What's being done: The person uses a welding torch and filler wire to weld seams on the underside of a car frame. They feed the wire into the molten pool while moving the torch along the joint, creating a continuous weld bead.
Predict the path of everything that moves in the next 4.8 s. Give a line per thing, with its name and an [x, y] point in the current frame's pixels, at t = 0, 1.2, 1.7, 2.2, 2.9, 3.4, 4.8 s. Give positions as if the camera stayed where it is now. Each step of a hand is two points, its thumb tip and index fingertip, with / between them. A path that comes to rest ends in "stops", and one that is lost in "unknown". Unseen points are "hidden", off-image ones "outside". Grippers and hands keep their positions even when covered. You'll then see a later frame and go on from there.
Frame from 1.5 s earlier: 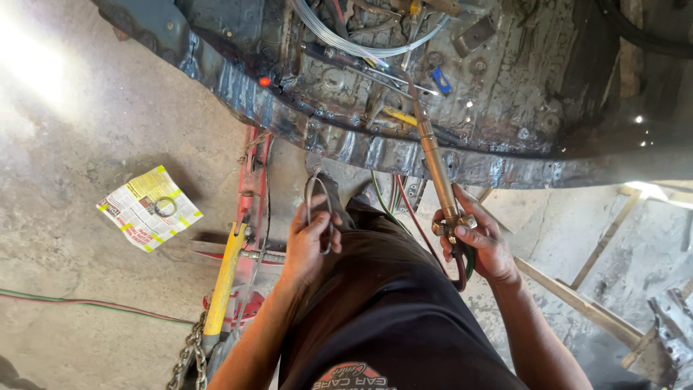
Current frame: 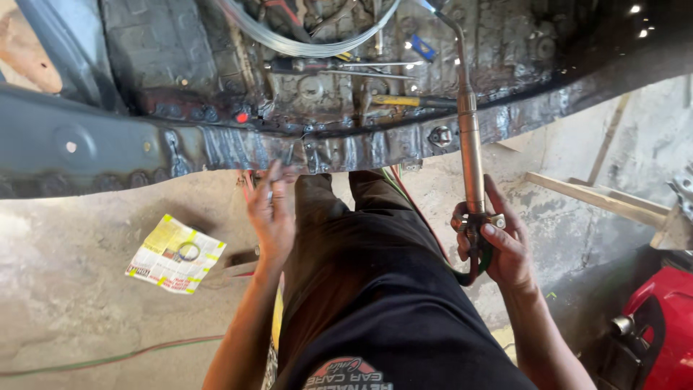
brass welding torch: [471, 157] [501, 219] [522, 231] [518, 245] [490, 325] [493, 343] [521, 352]
bent piece of filler wire: [277, 168] [351, 92] [347, 54] [331, 51] [334, 42] [333, 29] [333, 29]
left hand: [281, 181]/[280, 161] [333, 122]/[337, 110] [344, 80]/[342, 63] [323, 77]/[325, 58] [313, 66]/[329, 30] [374, 102]/[377, 83] [433, 103]/[432, 102]
right hand: [488, 226]/[480, 172] [497, 283]/[502, 238] [523, 295]/[524, 249] [502, 309]/[512, 271] [448, 379]/[477, 365] outside/[486, 378] outside/[516, 383]

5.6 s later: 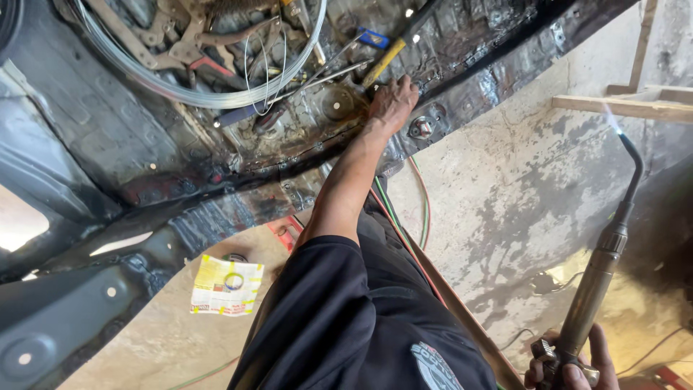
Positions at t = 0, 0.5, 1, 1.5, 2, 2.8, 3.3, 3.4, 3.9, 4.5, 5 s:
brass welding torch: [590, 292] [595, 288] [546, 275] [514, 267] [507, 269] [494, 265] [492, 265] [491, 265] [482, 263] [469, 231] [468, 209]
bent piece of filler wire: [265, 70] [265, 70] [265, 70] [265, 70] [265, 70] [265, 70] [265, 70] [265, 70] [267, 51] [283, 133] [299, 189]
small metal patch: hidden hidden [371, 116] [356, 122] [295, 134] [312, 143] stops
left hand: [413, 87]/[418, 78] [420, 82]/[423, 73] [372, 114]/[373, 110] [355, 118]/[356, 111] [295, 127]/[291, 118] [310, 134]/[309, 128] [313, 138]/[314, 131] [313, 137]/[313, 130] [282, 79]/[264, 55] [274, 161]/[273, 165] [287, 221]/[294, 214]
right hand: [572, 367]/[590, 327] [580, 359]/[592, 317] [534, 356]/[551, 304] [506, 344]/[526, 297] [503, 347]/[517, 295] [491, 344]/[507, 289] [490, 344]/[506, 291] [489, 341]/[504, 290] [483, 338]/[495, 291] [492, 295]/[490, 250] [503, 274]/[494, 228]

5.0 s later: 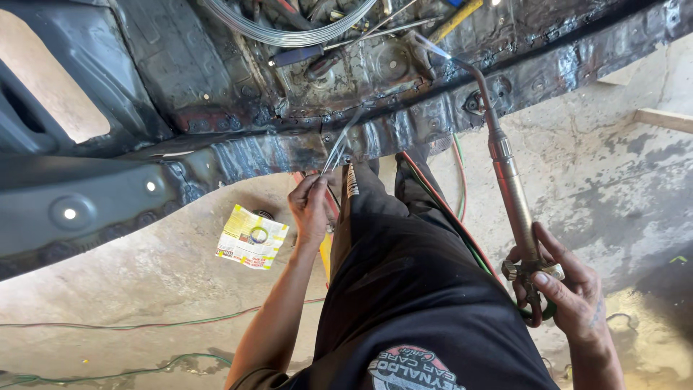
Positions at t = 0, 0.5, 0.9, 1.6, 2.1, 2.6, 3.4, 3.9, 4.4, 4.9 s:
brass welding torch: [513, 200] [474, 207] [459, 198] [435, 183] stops
bent piece of filler wire: [339, 146] [306, 150] [324, 141] stops
left hand: [320, 179]/[329, 174] [289, 180]/[300, 175] [303, 172]/[311, 168] [311, 171]/[319, 170] stops
right hand: [538, 275]/[539, 226] [505, 273]/[504, 228] [488, 252]/[482, 217] [463, 226]/[458, 198] stops

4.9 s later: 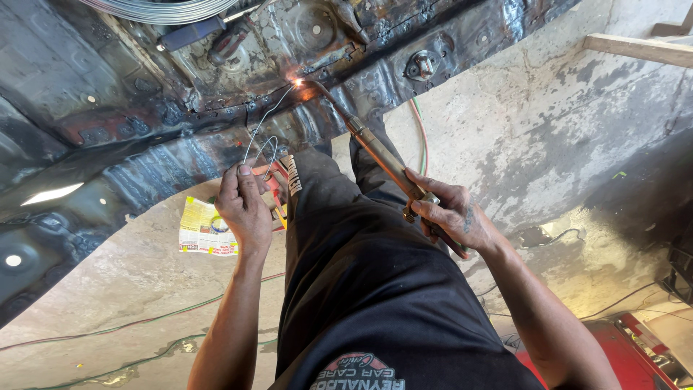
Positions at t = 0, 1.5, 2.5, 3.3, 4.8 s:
brass welding torch: [384, 159] [424, 153] [364, 140] [350, 126] [356, 125]
bent piece of filler wire: [256, 133] [271, 122] [196, 159] [196, 164] [225, 167]
small metal patch: [297, 82] [298, 79] [196, 104] [193, 110] [217, 110]
left hand: [244, 167]/[255, 162] [258, 158]/[268, 151] [207, 187]/[204, 176] [209, 195]/[205, 183] [242, 187]/[247, 196]
right hand: [415, 204]/[408, 173] [461, 220]/[454, 178] [426, 206]/[408, 160] [417, 180]/[392, 136] [419, 181]/[399, 138]

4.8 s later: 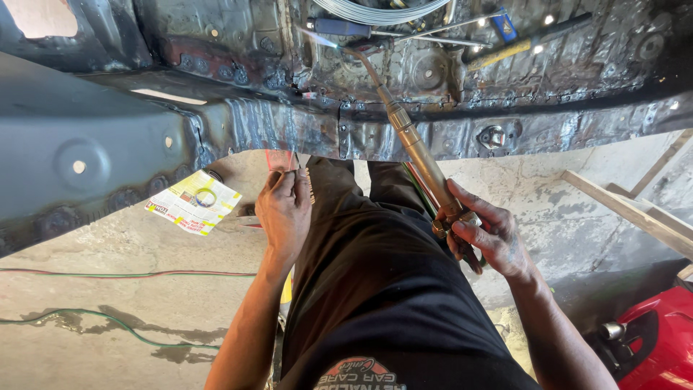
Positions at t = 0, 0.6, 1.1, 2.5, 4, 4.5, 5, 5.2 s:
brass welding torch: [422, 160] [420, 160] [415, 161] [476, 174] [340, 215] [322, 205] [308, 200] [308, 203]
bent piece of filler wire: [293, 146] [289, 133] [284, 130] [305, 107] [202, 202] [192, 212] [190, 210] [187, 209]
small metal patch: [306, 95] [303, 92] [300, 90] [361, 47] [200, 144] [178, 154] stops
left hand: [301, 170]/[298, 181] [290, 157]/[284, 149] [284, 155]/[286, 149] [284, 158]/[300, 147] [214, 243]/[225, 227] [207, 249]/[218, 231] [204, 249]/[216, 230] [203, 249]/[213, 232]
right hand: [460, 226]/[454, 185] [454, 223]/[447, 183] [450, 223]/[443, 183] [495, 252]/[499, 204] [390, 264]/[377, 220] [382, 252]/[363, 210] [371, 252]/[352, 206] [369, 250]/[348, 209]

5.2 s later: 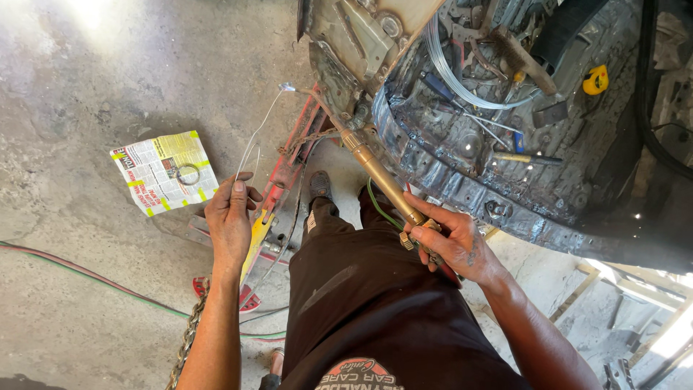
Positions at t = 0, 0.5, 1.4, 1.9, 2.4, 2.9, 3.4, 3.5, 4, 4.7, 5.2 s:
right hand: [417, 232]/[407, 195] [414, 228]/[404, 193] [413, 228]/[404, 193] [414, 228]/[403, 193] [413, 229]/[401, 195] [412, 229]/[401, 194] [410, 227]/[398, 193] stops

